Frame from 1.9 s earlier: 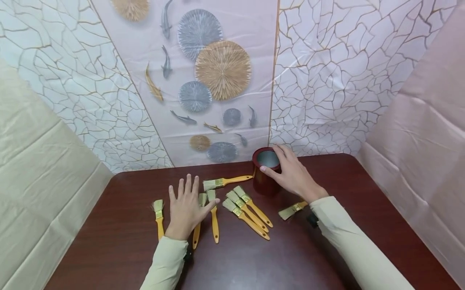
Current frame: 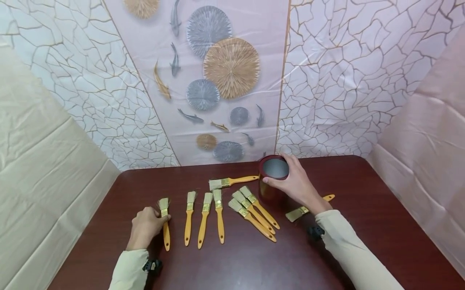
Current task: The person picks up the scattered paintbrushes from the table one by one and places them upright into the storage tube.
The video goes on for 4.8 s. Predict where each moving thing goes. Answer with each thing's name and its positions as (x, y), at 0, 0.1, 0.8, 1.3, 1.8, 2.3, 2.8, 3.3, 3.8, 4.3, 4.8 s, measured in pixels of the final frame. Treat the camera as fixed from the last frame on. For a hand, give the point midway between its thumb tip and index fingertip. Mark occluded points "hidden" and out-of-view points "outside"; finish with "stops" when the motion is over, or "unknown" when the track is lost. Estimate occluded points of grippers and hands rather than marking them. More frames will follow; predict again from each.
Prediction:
dark red storage tube: (273, 179) (273, 179) (264, 180) stops
yellow-handled paintbrush: (166, 223) (165, 223) (171, 221) (179, 207) (193, 189) (214, 177) (230, 159) (249, 150) (258, 152) (262, 173) (260, 175)
left hand: (170, 220) (170, 220) (179, 217) (188, 198) (204, 177) (222, 167) (236, 147) (256, 133) (261, 133) (268, 157) (267, 157)
right hand: (275, 164) (275, 164) (266, 164) stops

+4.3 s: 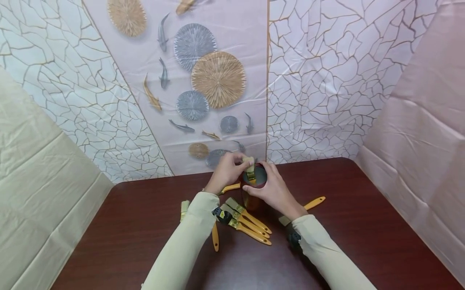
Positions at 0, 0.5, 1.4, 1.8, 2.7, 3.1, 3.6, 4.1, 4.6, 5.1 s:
yellow-handled paintbrush: (184, 211) (184, 211) (184, 211) (184, 211) (180, 222) (183, 223) (183, 222) (188, 201) (201, 170) (222, 158)
left hand: (257, 162) (256, 162) (196, 183) (187, 206) (190, 215) (195, 219) (194, 213) (199, 189) (211, 159) (226, 144)

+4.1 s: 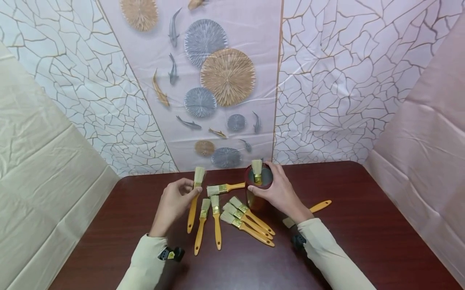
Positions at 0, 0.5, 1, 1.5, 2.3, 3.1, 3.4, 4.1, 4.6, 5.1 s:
yellow-handled paintbrush: (195, 200) (210, 169) (230, 156) (247, 161) (255, 179) stops
left hand: (205, 187) (218, 158) (234, 143) (250, 149) (253, 172) (235, 173) (216, 181) (206, 209) (208, 214) (209, 215)

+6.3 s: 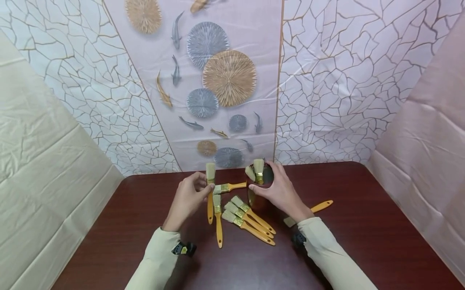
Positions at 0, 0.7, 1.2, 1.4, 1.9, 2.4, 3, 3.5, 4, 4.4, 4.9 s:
yellow-handled paintbrush: (210, 194) (226, 166) (242, 153) (252, 151) (261, 166) (262, 175) stops
left hand: (217, 183) (232, 156) (248, 140) (257, 138) (267, 155) (270, 161) (262, 159) (238, 166) (220, 186) (217, 201) (220, 205)

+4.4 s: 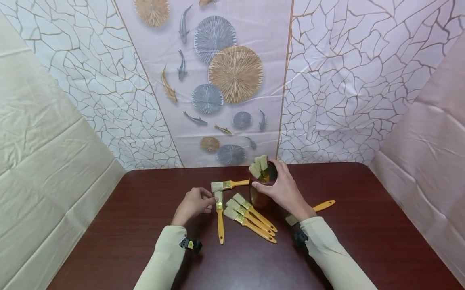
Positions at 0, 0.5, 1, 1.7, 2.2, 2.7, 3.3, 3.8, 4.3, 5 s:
yellow-handled paintbrush: (220, 217) (220, 217) (222, 217) (217, 215) (219, 199) (227, 182) (240, 158) (258, 153) (267, 166) (262, 178)
left hand: (219, 198) (223, 202) (225, 207) (225, 202) (227, 182) (236, 167) (250, 146) (264, 141) (274, 154) (265, 177)

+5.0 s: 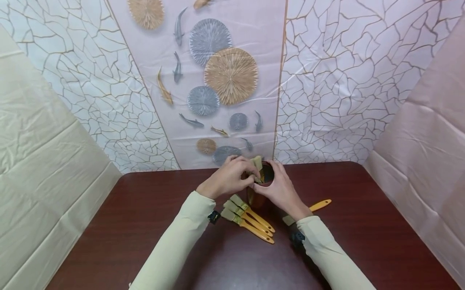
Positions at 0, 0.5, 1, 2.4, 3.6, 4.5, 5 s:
yellow-handled paintbrush: (246, 225) (246, 225) (246, 225) (219, 230) (221, 216) (238, 160) (262, 149)
left hand: (262, 177) (248, 164) (230, 184) (223, 218) (227, 203) (243, 145) (266, 135)

